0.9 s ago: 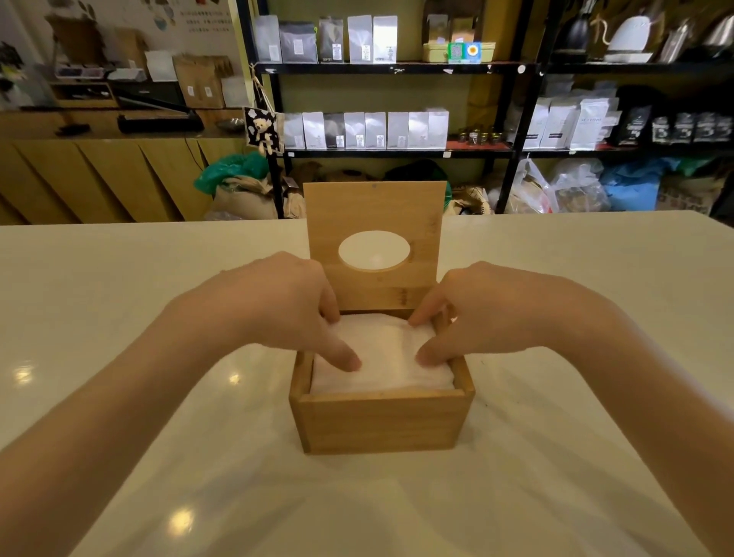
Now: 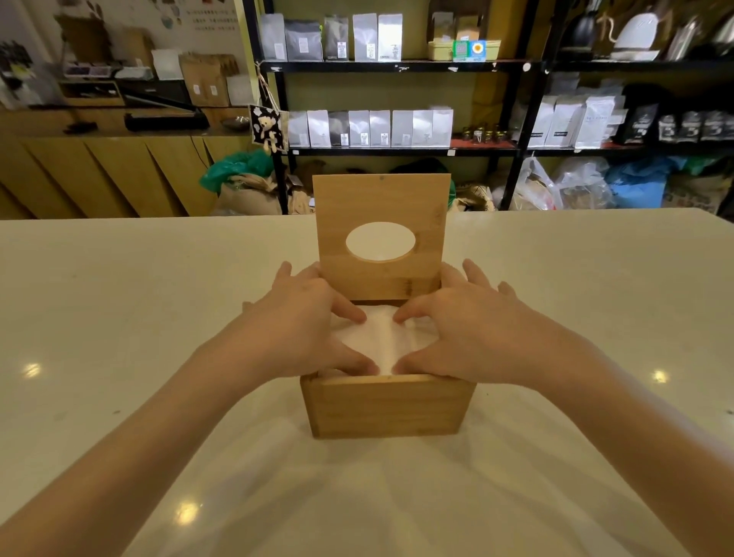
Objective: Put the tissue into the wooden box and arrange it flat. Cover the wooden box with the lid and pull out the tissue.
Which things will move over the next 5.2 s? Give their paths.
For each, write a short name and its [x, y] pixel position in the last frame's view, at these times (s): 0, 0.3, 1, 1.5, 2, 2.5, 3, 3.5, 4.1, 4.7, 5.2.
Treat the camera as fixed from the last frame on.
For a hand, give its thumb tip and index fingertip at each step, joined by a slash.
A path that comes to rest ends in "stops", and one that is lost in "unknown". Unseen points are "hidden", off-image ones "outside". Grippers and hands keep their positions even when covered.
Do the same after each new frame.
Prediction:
wooden tissue box with hinged lid: [388, 381] [394, 381] [396, 379] [396, 379] [396, 379] [396, 379] [395, 375] [408, 392] [400, 383] stops
white tissue: [383, 341] [385, 342] [388, 344] [390, 342] [398, 344] [398, 344] [398, 344] [398, 344] [398, 344] [398, 344] hidden
left hand: [384, 374]/[370, 318] [385, 367]/[371, 318] [376, 343]/[358, 316] [357, 367]/[337, 329] [371, 309]/[350, 297] [348, 291]/[336, 134] [353, 266]/[347, 154] [395, 342]/[375, 225] [372, 456]/[381, 350] [348, 308]/[364, 303] [379, 374]/[370, 260]
right hand: [385, 365]/[383, 309] [383, 364]/[384, 313] [398, 341]/[388, 313] [418, 334]/[409, 308] [418, 314]/[407, 293] [406, 253]/[428, 129] [438, 252]/[431, 156] [464, 299]/[451, 231] [463, 389]/[438, 332] [441, 305]/[425, 303] [366, 338]/[358, 339]

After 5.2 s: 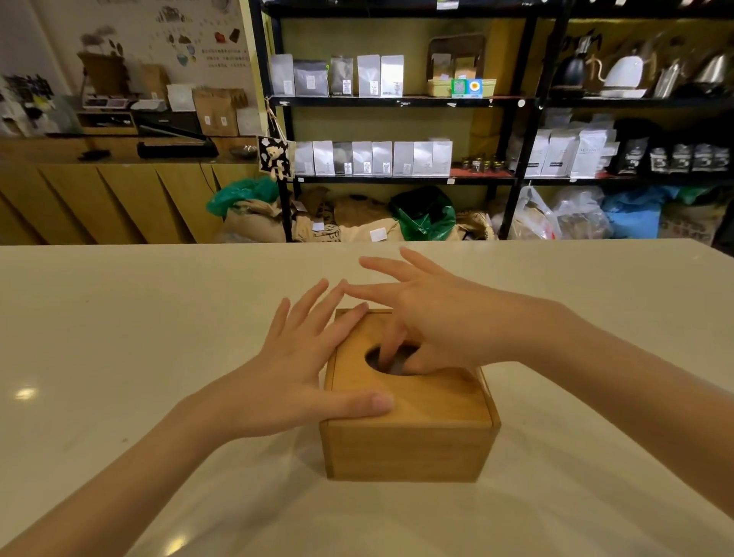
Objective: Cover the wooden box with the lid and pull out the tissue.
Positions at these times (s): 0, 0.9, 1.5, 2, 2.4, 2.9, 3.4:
white tissue: hidden hidden [399, 340] [402, 334] [405, 333] [412, 316] [410, 298]
left hand: [388, 406]/[378, 293] [389, 406]/[372, 294] [404, 377]/[399, 322] [405, 337]/[402, 332] [407, 356]/[413, 297] [398, 332]/[406, 298] [370, 261]/[377, 233]
right hand: [373, 368]/[365, 369] [371, 365]/[373, 378] [388, 294]/[372, 308] [398, 366]/[383, 322] [406, 350]/[405, 310] [435, 322]/[425, 276] [455, 274]/[456, 207]

